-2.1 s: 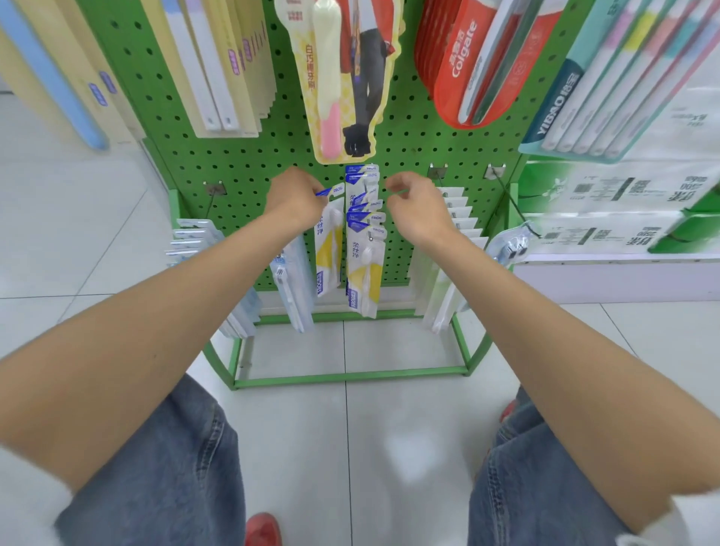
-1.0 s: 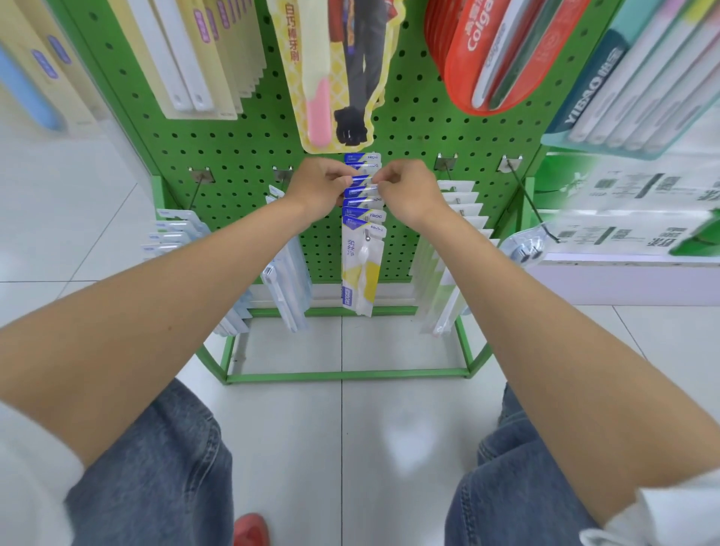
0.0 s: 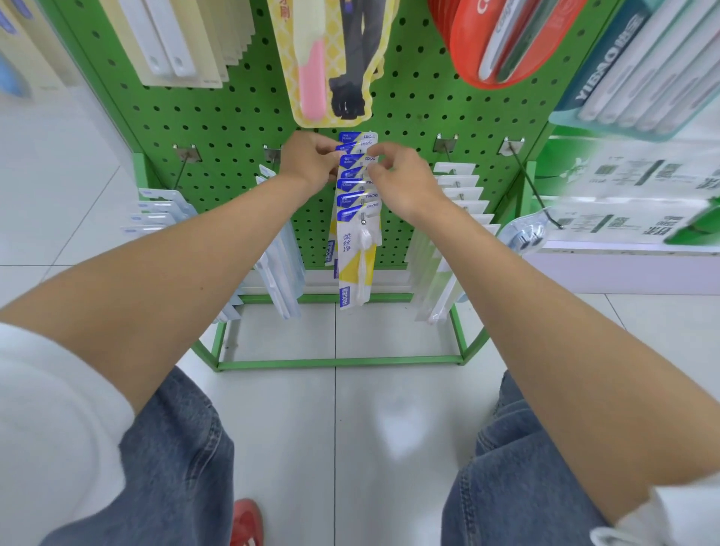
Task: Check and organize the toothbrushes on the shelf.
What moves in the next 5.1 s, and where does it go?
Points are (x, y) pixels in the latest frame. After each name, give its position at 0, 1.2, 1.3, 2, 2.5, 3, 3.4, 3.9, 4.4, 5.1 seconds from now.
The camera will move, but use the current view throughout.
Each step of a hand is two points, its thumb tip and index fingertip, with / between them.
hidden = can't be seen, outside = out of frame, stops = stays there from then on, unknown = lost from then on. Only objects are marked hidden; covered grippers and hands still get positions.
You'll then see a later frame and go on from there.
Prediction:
FROG pack with purple toothbrush: (336, 225) (315, 264) (319, 268) (347, 294) (363, 291) (395, 252) (408, 241) (406, 245) (404, 240) (397, 273)
left hand: (342, 154)/(346, 157) (303, 197)/(309, 201) (313, 200)/(317, 206) (325, 216)/(331, 227) (363, 252)/(366, 256) (383, 203)/(379, 201) (393, 202)/(405, 201) (425, 221)/(418, 170) (395, 200)/(427, 171) (398, 236)/(427, 211)
right hand: (377, 163)/(368, 149) (357, 223)/(354, 193) (349, 213)/(355, 185) (350, 222)/(358, 212) (406, 205)/(394, 227) (401, 277)/(413, 320) (385, 354)/(385, 337) (367, 354)/(387, 277) (379, 330)/(371, 310) (465, 200)/(445, 219)

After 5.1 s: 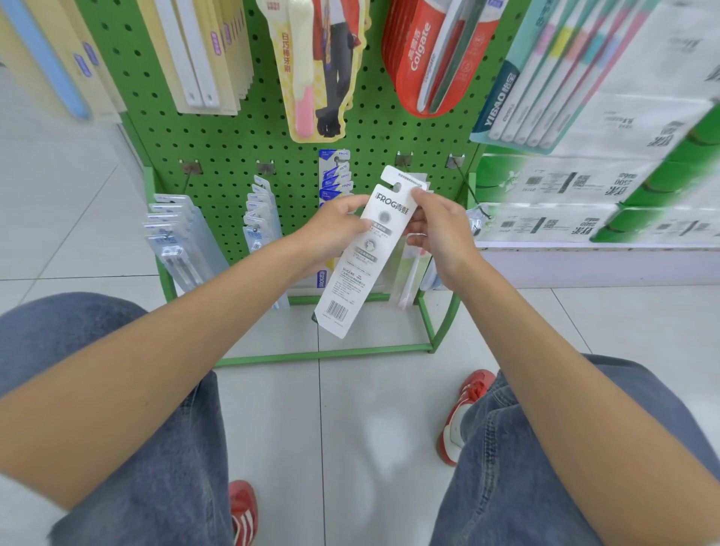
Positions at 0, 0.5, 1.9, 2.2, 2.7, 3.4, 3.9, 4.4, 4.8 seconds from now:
FROG pack with purple toothbrush: (368, 252) (378, 262) (298, 240) (298, 213) (314, 209) hidden hidden hidden hidden
left hand: (367, 224)/(388, 206) (376, 231)/(373, 209) (294, 190)/(292, 189) (296, 168)/(292, 167) (315, 172)/(312, 168) (314, 160)/(323, 159) (316, 162)/(317, 160) (319, 159)/(320, 160) (299, 164)/(307, 167)
right hand: (414, 196)/(400, 209) (350, 253)/(383, 212) (376, 222)/(358, 216) (385, 188)/(367, 183) (376, 170)/(361, 161) (352, 163)/(343, 156) (351, 159)/(346, 176) (350, 161)/(344, 171) (350, 181)/(351, 169)

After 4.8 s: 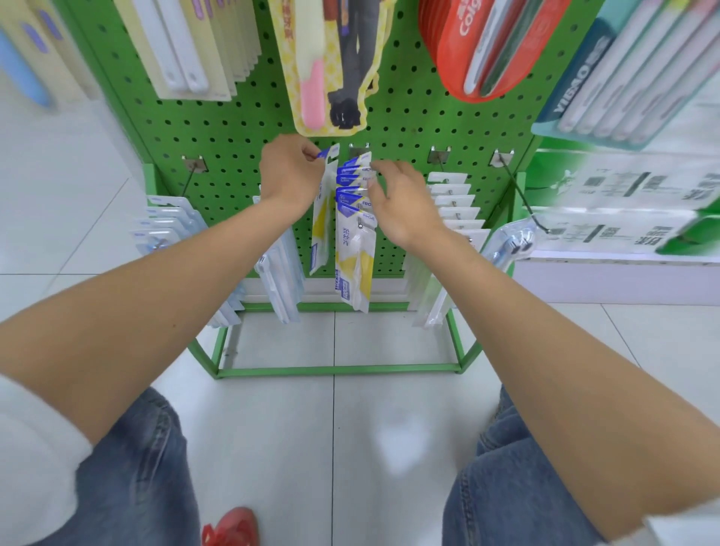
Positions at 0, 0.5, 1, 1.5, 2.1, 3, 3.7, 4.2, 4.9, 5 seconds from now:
FROG pack with green toothbrush: (323, 209) (305, 260) (347, 290) (374, 288) (386, 282) (382, 280) (379, 296) (387, 292) (381, 290) (380, 293)
left hand: (314, 161)/(323, 164) (291, 195)/(299, 201) (328, 218)/(331, 217) (353, 231)/(360, 232) (360, 222)/(376, 229) (373, 241)/(393, 210) (381, 256)/(400, 230) (386, 244)/(384, 222) (378, 229)/(377, 231) (375, 230)/(366, 245)
right hand: (373, 182)/(375, 167) (370, 228)/(359, 204) (345, 221)/(345, 223) (389, 261)/(390, 286) (397, 380)/(386, 370) (375, 360)/(373, 352) (419, 231)/(414, 249) (365, 274)/(386, 236) (400, 276)/(387, 255) (400, 279)/(382, 261)

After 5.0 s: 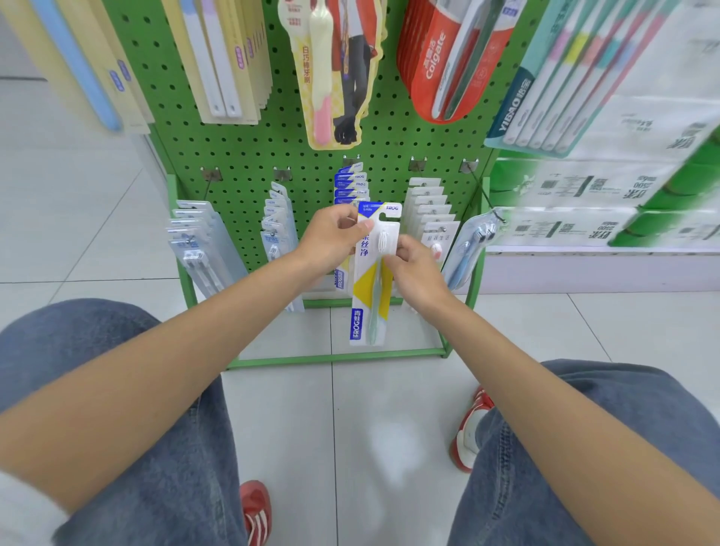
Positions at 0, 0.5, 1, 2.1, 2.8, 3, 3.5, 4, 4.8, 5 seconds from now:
FROG pack with green toothbrush: (374, 274) (333, 259) (314, 218) (330, 206) hidden hidden hidden hidden hidden hidden
pale green pack with pink toothbrush: (435, 257) (435, 257) (435, 257) (435, 257) (435, 257) (435, 257) (435, 257) (433, 262) (432, 275) (433, 278)
left hand: (368, 223)/(362, 235) (328, 212)/(330, 213) (291, 186)/(294, 181) (324, 174)/(328, 180) (325, 168)/(335, 173) (319, 168)/(327, 172) (360, 197)/(365, 209) (431, 234)/(433, 228) (431, 246)/(432, 242) (431, 242)/(430, 240)
right hand: (389, 262)/(374, 249) (389, 241)/(387, 216) (394, 187)/(387, 168) (363, 165)/(350, 172) (368, 171)/(363, 165) (379, 175)/(369, 167) (426, 209)/(412, 203) (463, 232)/(450, 215) (451, 234)/(448, 232) (440, 231)/(439, 240)

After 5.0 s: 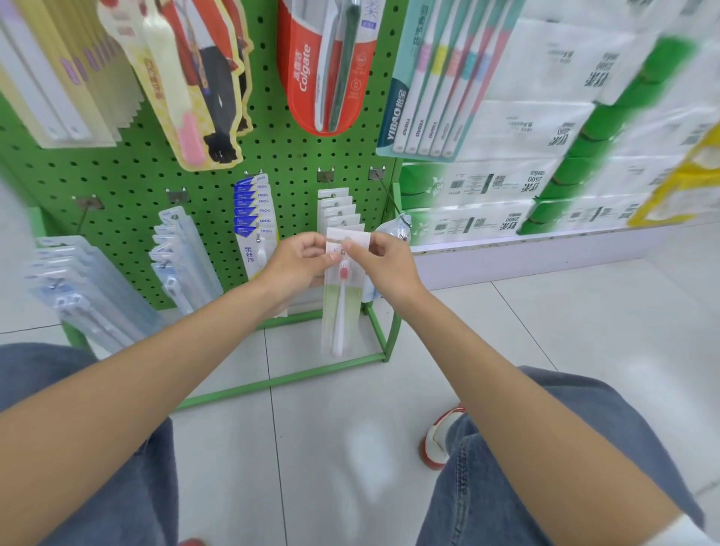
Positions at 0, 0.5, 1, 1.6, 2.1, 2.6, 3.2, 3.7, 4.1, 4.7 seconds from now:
pale green pack with pink toothbrush: (342, 293) (332, 285) (330, 280) (327, 277) (326, 278) (335, 300) (350, 303) (353, 302) (377, 283) (348, 282)
left hand: (339, 255)/(339, 253) (320, 234)/(322, 232) (312, 227)/(316, 220) (333, 242)/(326, 216) (317, 229)/(331, 223) (336, 246)/(354, 248) (347, 248)/(362, 250) (346, 263)/(342, 257) (330, 259)/(336, 242) (335, 244)/(332, 239)
right hand: (345, 243)/(347, 252) (342, 291)/(346, 300) (348, 345)/(334, 340) (329, 339)/(323, 287) (332, 350)/(330, 331) (357, 278)/(358, 271) (340, 281)/(363, 240) (359, 275)/(349, 274) (394, 250)/(390, 261) (375, 253)/(362, 264)

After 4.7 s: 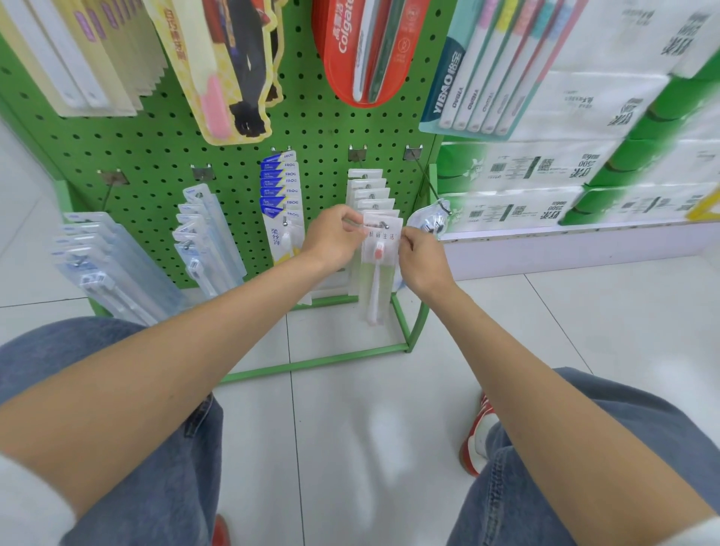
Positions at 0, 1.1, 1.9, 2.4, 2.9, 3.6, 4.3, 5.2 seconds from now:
pale green pack with pink toothbrush: (378, 271) (376, 269) (378, 268) (380, 270) (378, 278) (373, 262) (357, 305) (362, 262)
pale green pack with pink toothbrush: hidden hidden (399, 244) (405, 243) (408, 251) (412, 291) (374, 308) (367, 260)
left hand: (366, 229)/(363, 224) (373, 223)/(375, 217) (373, 225)/(379, 229) (372, 224)/(380, 230) (369, 223)/(376, 221) (372, 225)/(376, 226) (391, 287)/(390, 272) (363, 210)/(362, 206)
right hand: (408, 241)/(394, 253) (385, 204)/(390, 213) (398, 203)/(399, 212) (406, 190)/(407, 206) (421, 220)/(420, 230) (436, 246)/(433, 259) (391, 245)/(404, 257) (376, 313)/(379, 323)

